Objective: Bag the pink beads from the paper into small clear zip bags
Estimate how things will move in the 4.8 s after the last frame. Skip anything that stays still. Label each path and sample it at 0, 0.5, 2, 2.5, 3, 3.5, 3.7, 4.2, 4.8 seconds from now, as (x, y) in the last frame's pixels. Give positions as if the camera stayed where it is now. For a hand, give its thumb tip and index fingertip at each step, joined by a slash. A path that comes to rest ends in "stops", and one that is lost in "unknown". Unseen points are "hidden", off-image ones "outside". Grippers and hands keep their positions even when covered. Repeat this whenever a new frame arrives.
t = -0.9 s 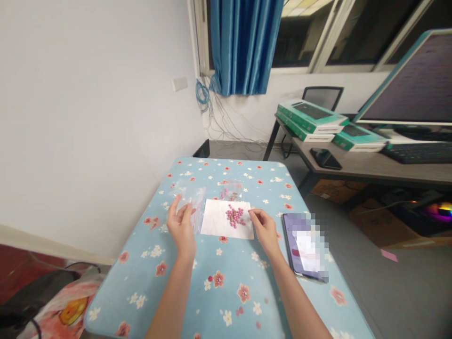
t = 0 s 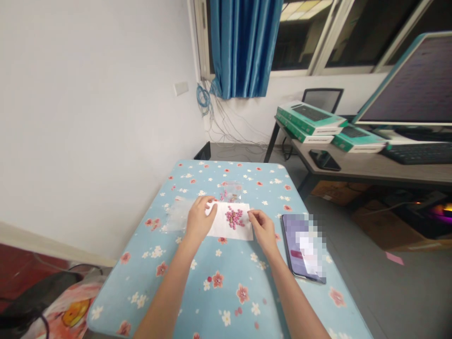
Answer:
small clear zip bag: (230, 193) (230, 192) (235, 211) (229, 216) stops
left hand: (213, 206)/(215, 200) (227, 199)/(227, 197) (226, 213)/(220, 204) (236, 220)/(237, 217) (233, 219)/(236, 219) (232, 220)/(235, 222) (232, 220)/(235, 222) (231, 221)/(234, 222) (227, 219)/(230, 221)
right hand: (250, 213)/(247, 216) (250, 213)/(247, 215) (243, 216)/(242, 217) (237, 222)/(235, 219) (237, 222)/(234, 221) (238, 222)/(237, 227) (238, 222)/(236, 227) (241, 224)/(239, 228) (242, 222)/(239, 219)

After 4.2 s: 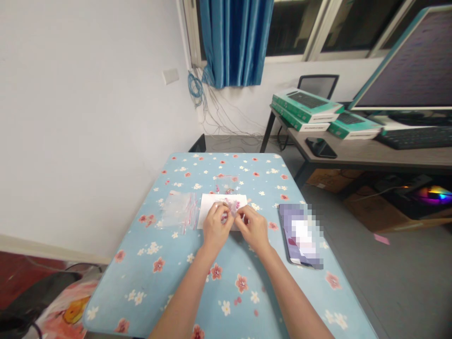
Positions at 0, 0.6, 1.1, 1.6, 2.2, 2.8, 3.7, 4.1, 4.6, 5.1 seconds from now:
small clear zip bag: (230, 209) (228, 208) (228, 208) (228, 208) (224, 206) (217, 199) stops
left hand: (229, 213)/(231, 214) (225, 212)/(227, 213) (225, 211)/(227, 213) (224, 209)/(222, 206) (219, 207)/(218, 204) (213, 203)/(212, 200) (208, 204)/(208, 199) (211, 203)/(207, 192) stops
right hand: (238, 216)/(237, 219) (240, 214)/(237, 211) (230, 216)/(229, 212) (236, 210)/(235, 212) (235, 205)/(235, 204) (225, 196)/(228, 199) (224, 198)/(227, 204) (226, 200)/(228, 207) (228, 202)/(230, 208) (229, 204)/(228, 205)

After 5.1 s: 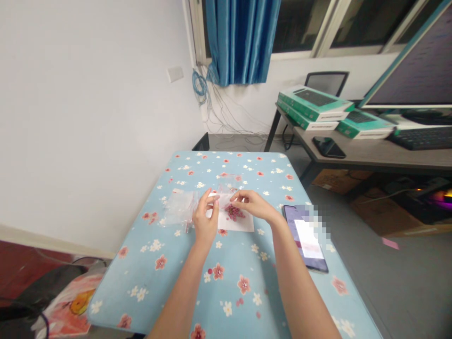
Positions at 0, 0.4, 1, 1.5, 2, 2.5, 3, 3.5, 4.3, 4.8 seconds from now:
small clear zip bag: (223, 199) (223, 200) (216, 195) (205, 197) (177, 205) (186, 206) stops
small clear zip bag: (227, 183) (227, 183) (227, 183) (227, 183) (227, 183) (227, 183) (227, 183) (230, 184) (224, 180) (230, 204)
left hand: (216, 202)/(211, 189) (216, 202)/(210, 189) (205, 198)/(198, 193) (193, 198)/(188, 195) (167, 202)/(159, 195) (192, 210)/(190, 199) (194, 208)/(191, 198) (223, 193)/(224, 188) (214, 184)/(214, 186) (221, 200)/(216, 199)
right hand: (233, 204)/(232, 204) (231, 207)/(227, 207) (241, 192)/(238, 191) (255, 199)/(253, 201) (251, 199)/(249, 201) (250, 200)/(247, 202) (250, 200)/(247, 202) (251, 200)/(248, 201) (251, 199)/(248, 200) (244, 203)/(242, 205)

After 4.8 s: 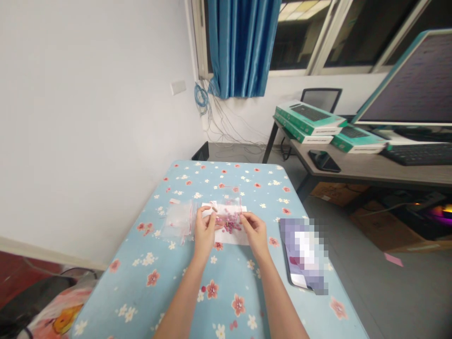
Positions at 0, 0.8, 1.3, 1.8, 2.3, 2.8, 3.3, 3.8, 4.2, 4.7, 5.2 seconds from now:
left hand: (217, 212)/(212, 211) (229, 220)/(229, 218) (226, 219)/(228, 219) (227, 220)/(230, 223) (228, 221)/(230, 221) (227, 221)/(230, 224) (225, 222)/(227, 225) (223, 219)/(225, 223) (224, 219)/(226, 221) (218, 218)/(217, 212) (214, 216)/(215, 209)
right hand: (240, 216)/(238, 218) (232, 223)/(231, 229) (232, 223)/(230, 228) (232, 223)/(228, 222) (232, 223)/(229, 225) (232, 222)/(230, 225) (241, 220)/(238, 221) (234, 224)/(232, 220) (229, 223)/(228, 219) (237, 218)/(235, 218) (237, 217)/(235, 218)

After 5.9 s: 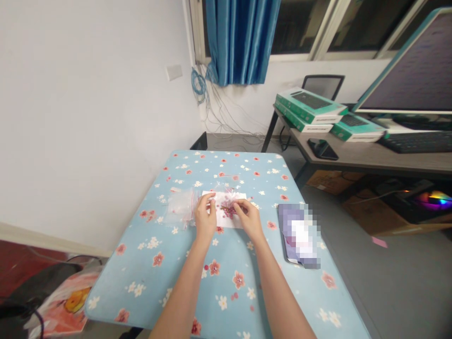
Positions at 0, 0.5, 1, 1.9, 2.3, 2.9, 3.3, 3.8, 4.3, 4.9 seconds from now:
small clear zip bag: (225, 200) (225, 200) (225, 199) (226, 199) (227, 200) (227, 198) (222, 193) (216, 194) (183, 203) (181, 206)
left hand: (213, 201)/(215, 195) (212, 201)/(216, 193) (211, 200)/(210, 190) (218, 200)/(213, 193) (219, 200)/(218, 199) (217, 199)/(215, 199) (213, 198)/(208, 198) (212, 198)/(203, 194) (178, 208)/(163, 201) (173, 221)/(167, 210)
right hand: (235, 205)/(231, 205) (236, 206)/(232, 204) (236, 205)/(233, 205) (236, 205)/(235, 207) (235, 206)/(233, 208) (236, 206)/(234, 206) (254, 197)/(252, 194) (263, 196)/(260, 189) (248, 208)/(244, 202) (249, 218)/(242, 212)

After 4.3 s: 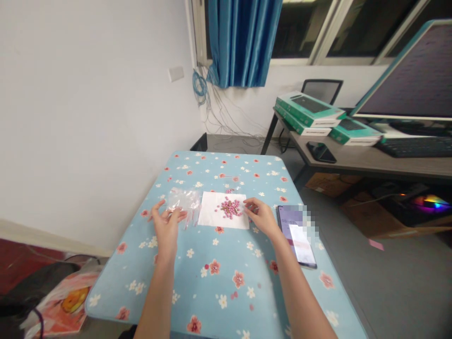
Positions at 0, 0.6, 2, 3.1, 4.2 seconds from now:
small clear zip bag: (184, 202) (182, 206) (215, 203) (219, 203) (223, 195)
left hand: (180, 208)/(165, 201) (174, 220)/(169, 209) (195, 204)/(195, 201) (208, 199)/(208, 201) (220, 205)/(217, 201)
right hand: (248, 209)/(244, 203) (249, 218)/(242, 212) (233, 197)/(234, 202) (228, 207)/(231, 212) (232, 204)/(231, 208)

